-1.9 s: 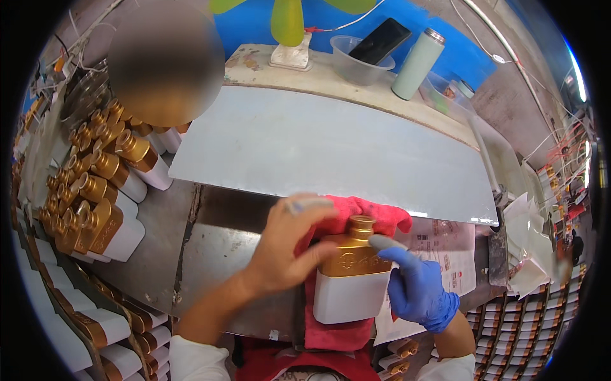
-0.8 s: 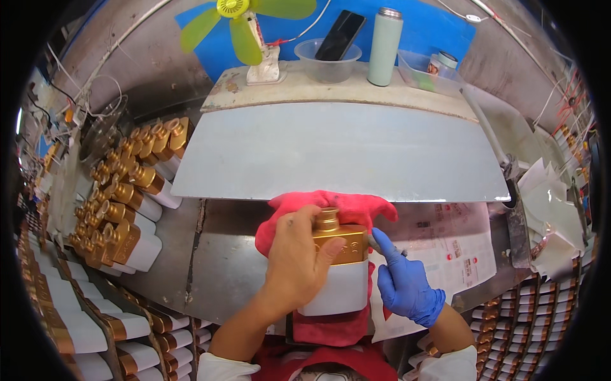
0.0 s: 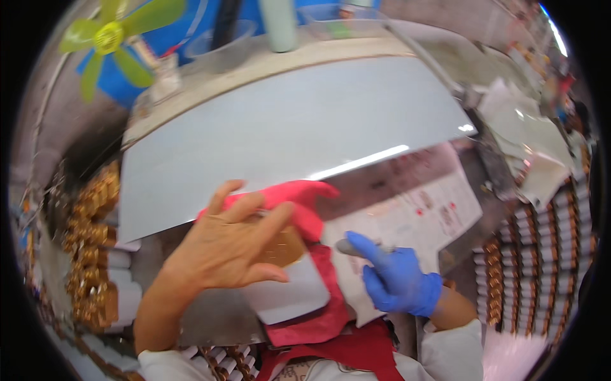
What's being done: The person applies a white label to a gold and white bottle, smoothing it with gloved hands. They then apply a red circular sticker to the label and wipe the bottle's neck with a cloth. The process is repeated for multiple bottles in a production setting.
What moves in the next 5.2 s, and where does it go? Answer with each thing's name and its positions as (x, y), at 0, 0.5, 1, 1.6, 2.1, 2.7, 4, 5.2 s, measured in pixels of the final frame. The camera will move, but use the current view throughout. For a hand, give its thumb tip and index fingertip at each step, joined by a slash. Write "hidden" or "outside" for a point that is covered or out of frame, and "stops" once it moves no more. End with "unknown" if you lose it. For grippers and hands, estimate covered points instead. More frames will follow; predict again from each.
gold and white bottle: (284, 271) (284, 271) (284, 271) (284, 271) (284, 271) (284, 271) (284, 256) (283, 260)
printed label decal with red logo: (448, 215) (448, 215) (443, 211) (457, 193) (459, 193) (486, 179) (380, 294) (286, 295)
small red scraper: (429, 280) (460, 266) (465, 240) (473, 221) (479, 215) (487, 201) (393, 328) (342, 317)
left hand: (291, 281)/(284, 209) (276, 309)/(246, 224) (204, 328)/(179, 273) (195, 311)/(188, 271) (196, 300)/(197, 269) (200, 306)/(191, 287) (301, 316)/(239, 294) (277, 292)/(228, 264)
right hand: (365, 274)/(346, 232) (454, 230)/(472, 211) (448, 215)/(466, 187) (454, 198)/(468, 186) (460, 196)/(471, 188) (489, 170)/(490, 169) (377, 288)/(377, 283) (311, 285)/(326, 249)

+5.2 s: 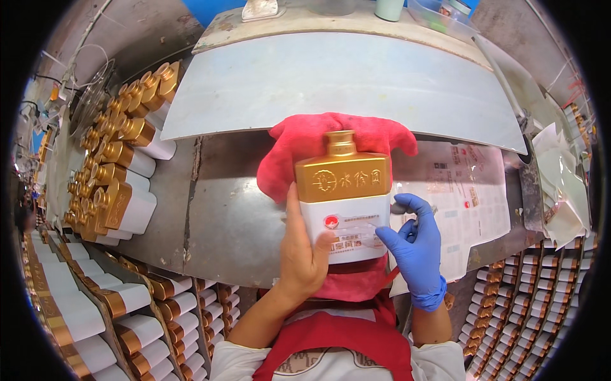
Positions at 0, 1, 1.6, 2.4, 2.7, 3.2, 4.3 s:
gold and white bottle: (344, 203) (344, 202) (357, 203) (361, 202) (346, 202) stops
small red scraper: (391, 276) (383, 269) (379, 276) (380, 278) (389, 270) (382, 275) (384, 272)
left hand: (339, 230)/(293, 186) (332, 201)/(281, 163) (358, 171)/(338, 117) (353, 174)/(331, 121) (328, 175)/(300, 124) (342, 234)/(286, 165) (333, 226)/(291, 174)
right hand: (374, 232)/(395, 201) (364, 217)/(376, 195) (369, 217)/(380, 192) (369, 219)/(380, 193) (383, 216)/(380, 197) (359, 228)/(376, 194) (365, 227)/(381, 197)

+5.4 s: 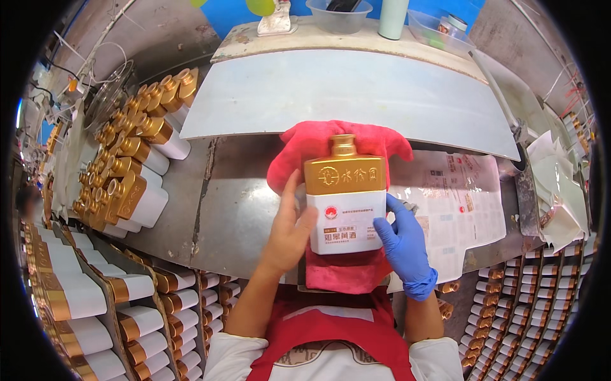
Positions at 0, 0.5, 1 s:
left hand: (313, 205)/(297, 171) (338, 212)/(299, 168) (338, 208)/(300, 167)
right hand: (371, 221)/(385, 197) (362, 216)/(378, 195) (361, 213)/(374, 195)

